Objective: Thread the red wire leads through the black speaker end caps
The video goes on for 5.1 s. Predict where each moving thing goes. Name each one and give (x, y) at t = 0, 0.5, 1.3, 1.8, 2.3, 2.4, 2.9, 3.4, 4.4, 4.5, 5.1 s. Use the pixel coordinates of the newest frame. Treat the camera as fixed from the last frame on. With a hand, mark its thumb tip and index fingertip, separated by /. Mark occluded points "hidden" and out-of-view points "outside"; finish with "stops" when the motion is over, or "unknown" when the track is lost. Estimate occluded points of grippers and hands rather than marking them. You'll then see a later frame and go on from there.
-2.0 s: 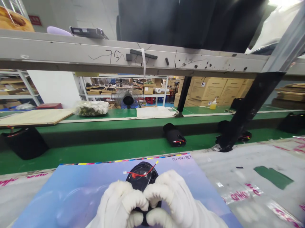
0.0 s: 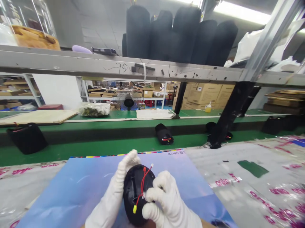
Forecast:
black cylindrical speaker with red wires: (139, 194) (135, 190) (137, 188) (138, 191) (139, 190) (138, 194) (139, 195) (120, 163) (111, 132) stops
black cylindrical speaker with red wires: (163, 134) (163, 134) (163, 134) (163, 134) (163, 134) (163, 134) (163, 134) (163, 134) (140, 160) (137, 163) (137, 174)
left hand: (123, 169)/(132, 156) (136, 201)/(138, 204) (128, 201)/(141, 204) unknown
right hand: (145, 210)/(146, 201) (138, 194)/(139, 199) (158, 195)/(154, 200) (159, 196)/(158, 196) (149, 192)/(153, 201) (146, 194)/(149, 203) (174, 183)/(167, 178) (112, 174)/(130, 138) unknown

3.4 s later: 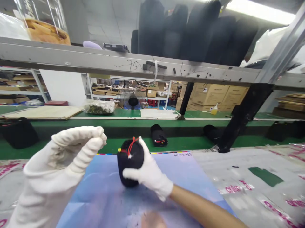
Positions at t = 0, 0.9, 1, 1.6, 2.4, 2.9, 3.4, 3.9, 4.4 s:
black cylindrical speaker with red wires: (131, 163) (124, 131) stops
black cylindrical speaker with red wires: (159, 136) (150, 160) (149, 163) (151, 171) (150, 177) (150, 172) (150, 173) (151, 175) (150, 177)
left hand: (104, 139)/(94, 133) (134, 142)/(122, 129) (139, 151)/(126, 133) (153, 196)/(133, 155) (151, 189)/(134, 152) (152, 191)/(143, 154) (153, 189)/(149, 154) (141, 180)/(144, 156) (139, 170)/(139, 149)

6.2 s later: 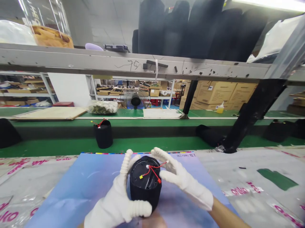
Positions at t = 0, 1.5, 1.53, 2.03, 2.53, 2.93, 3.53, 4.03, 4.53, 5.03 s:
black cylindrical speaker with red wires: (145, 184) (147, 181) (148, 181) (148, 182) (148, 181) (149, 188) (154, 185) (146, 180) (147, 177) (147, 182)
left hand: (148, 209)/(129, 153) (155, 198)/(148, 200) (156, 200)/(148, 198) (145, 191)/(158, 185) (142, 192)/(153, 191) (140, 198)/(134, 169) (146, 201)/(147, 206) (136, 186)/(143, 194) (140, 177)/(149, 183) (127, 165)/(130, 159)
right hand: (158, 175)/(153, 150) (151, 202)/(157, 198) (151, 203)/(158, 199) (153, 210)/(156, 161) (157, 196)/(153, 188) (159, 199)/(155, 200) (162, 164)/(150, 160) (160, 192)/(158, 184) (153, 181)/(155, 185) (150, 172)/(154, 182)

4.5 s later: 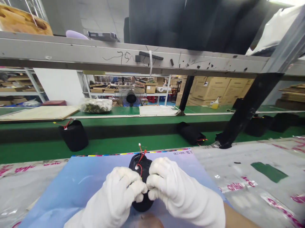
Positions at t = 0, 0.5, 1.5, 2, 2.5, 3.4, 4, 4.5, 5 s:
black cylindrical speaker with red wires: (142, 182) (143, 187) (148, 193) (149, 194) (146, 197) (147, 194) (143, 191) (143, 192) (142, 194)
left hand: (135, 183)/(144, 188) (119, 170)/(123, 163) (144, 208)/(153, 212) (147, 201)/(154, 203) unknown
right hand: (149, 186)/(151, 190) (146, 177)/(150, 187) (179, 199)/(169, 200) (169, 193)/(168, 196) (156, 174)/(153, 176) (160, 164)/(158, 172) (166, 186)/(161, 193) (159, 175)/(156, 186) (141, 192)/(138, 157)

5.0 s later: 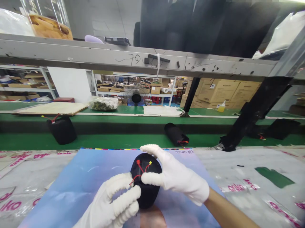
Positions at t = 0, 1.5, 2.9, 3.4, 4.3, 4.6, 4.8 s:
black cylindrical speaker with red wires: (145, 181) (146, 174) (146, 180) (145, 182) (146, 185) (145, 183) (146, 180)
left hand: (128, 197)/(139, 190) (132, 189)/(150, 190) (141, 190)/(141, 166) (140, 161)/(141, 169) (144, 159)/(147, 165) (120, 157)/(120, 147) (134, 191)/(133, 174)
right hand: (145, 179)/(143, 150) (172, 181)/(163, 182) (156, 164)/(147, 146) (150, 157)/(148, 158) (146, 157)/(152, 161) (162, 154)/(158, 141) (158, 195)/(160, 177)

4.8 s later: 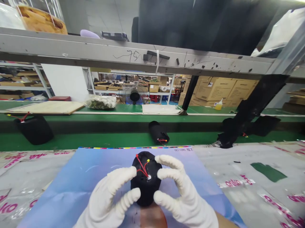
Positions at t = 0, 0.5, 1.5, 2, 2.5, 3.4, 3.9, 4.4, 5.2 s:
black cylindrical speaker with red wires: (146, 179) (147, 178) (146, 183) (138, 177) (125, 127) stops
black cylindrical speaker with red wires: (159, 133) (159, 133) (159, 133) (159, 133) (159, 133) (152, 165) (148, 171) (147, 172) (151, 169)
left hand: (134, 191)/(132, 174) (144, 194)/(145, 178) (116, 145)/(113, 135) (117, 130)/(113, 126) (99, 128)/(97, 122) (159, 182)/(145, 144) (153, 192)/(147, 154) (147, 191)/(135, 150) (155, 189)/(142, 145)
right hand: (158, 194)/(160, 176) (154, 198)/(154, 188) (148, 202)/(150, 186) (137, 206)/(139, 152) (124, 125)/(127, 121) (148, 195)/(150, 146) (140, 200)/(140, 160) (151, 202)/(152, 148) (150, 207)/(144, 154)

